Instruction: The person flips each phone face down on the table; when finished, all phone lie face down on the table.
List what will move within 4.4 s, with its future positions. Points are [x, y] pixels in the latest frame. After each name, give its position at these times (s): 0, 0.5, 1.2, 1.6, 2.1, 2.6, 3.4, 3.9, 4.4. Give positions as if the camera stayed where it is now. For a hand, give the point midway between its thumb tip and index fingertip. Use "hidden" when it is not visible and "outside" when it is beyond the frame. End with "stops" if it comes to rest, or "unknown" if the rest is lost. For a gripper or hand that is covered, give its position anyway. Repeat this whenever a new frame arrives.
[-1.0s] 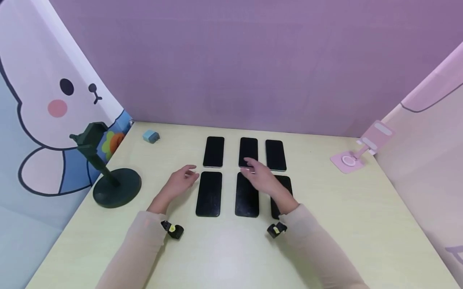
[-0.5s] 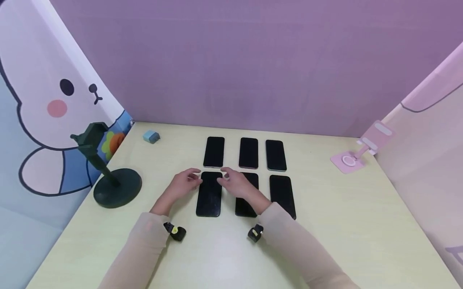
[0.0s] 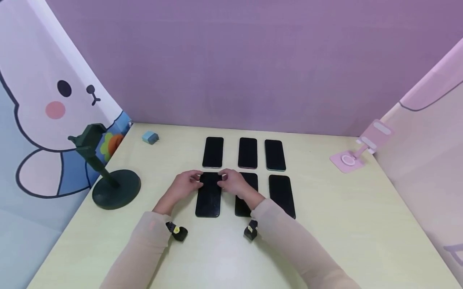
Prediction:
left hand: [200, 179] [200, 180] [210, 175] [214, 171] [213, 169] [209, 168] [201, 176] [201, 178] [230, 176]
right hand: [216, 179] [216, 179] [217, 172] [218, 170] [217, 169] [212, 173] [214, 180] [215, 180] [242, 177]

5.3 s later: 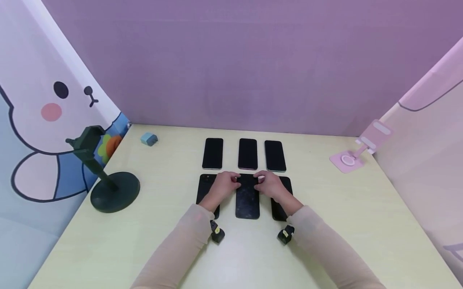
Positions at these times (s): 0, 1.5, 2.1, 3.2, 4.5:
left hand: [239, 181] [251, 175] [251, 173] [240, 174] [238, 180]
right hand: [253, 182] [256, 173] [255, 173] [249, 182] [250, 183]

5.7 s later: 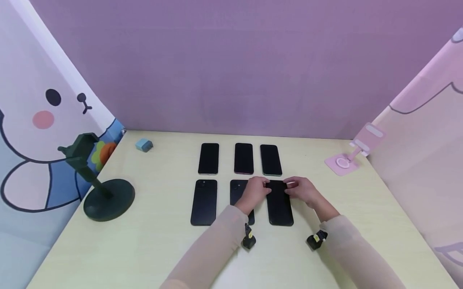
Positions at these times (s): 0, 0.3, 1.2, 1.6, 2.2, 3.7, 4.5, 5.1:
left hand: [269, 186] [269, 186] [280, 182] [282, 178] [280, 177] [267, 183] [265, 168] [265, 169]
right hand: [283, 188] [283, 188] [287, 178] [286, 178] [282, 181] [282, 186] [278, 168] [278, 168]

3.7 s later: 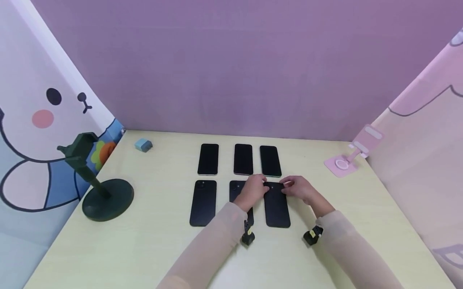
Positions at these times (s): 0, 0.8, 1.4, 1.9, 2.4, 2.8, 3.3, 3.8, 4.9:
left hand: [266, 183] [264, 169] [265, 170] [265, 169] [266, 170] [273, 165] [275, 160] [274, 160] [265, 165]
right hand: [281, 187] [277, 169] [278, 169] [278, 168] [280, 164] [280, 162] [278, 161] [277, 161] [275, 169]

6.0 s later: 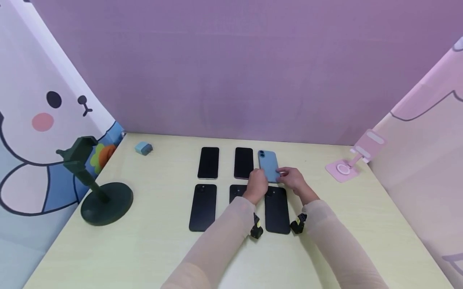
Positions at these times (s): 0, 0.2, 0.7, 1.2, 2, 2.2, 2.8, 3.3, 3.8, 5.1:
left hand: [263, 177] [262, 175] [240, 165] [236, 170] [236, 171] [237, 171] [242, 168] [246, 164] [246, 162] [231, 167]
right hand: [276, 176] [276, 175] [255, 168] [250, 170] [249, 167] [249, 164] [248, 162] [249, 160] [249, 161] [242, 171]

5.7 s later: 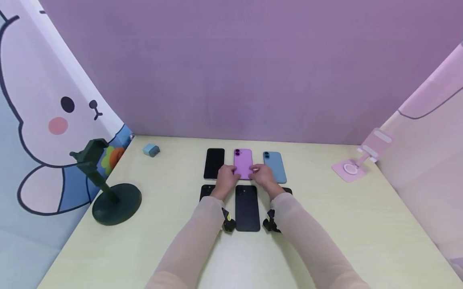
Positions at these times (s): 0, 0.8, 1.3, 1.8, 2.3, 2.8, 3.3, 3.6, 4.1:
left hand: [237, 171] [208, 165] [206, 171] [205, 172] [209, 170] [214, 163] [215, 161] [215, 161] [213, 158]
right hand: [248, 172] [222, 167] [219, 170] [219, 169] [218, 165] [219, 161] [219, 162] stops

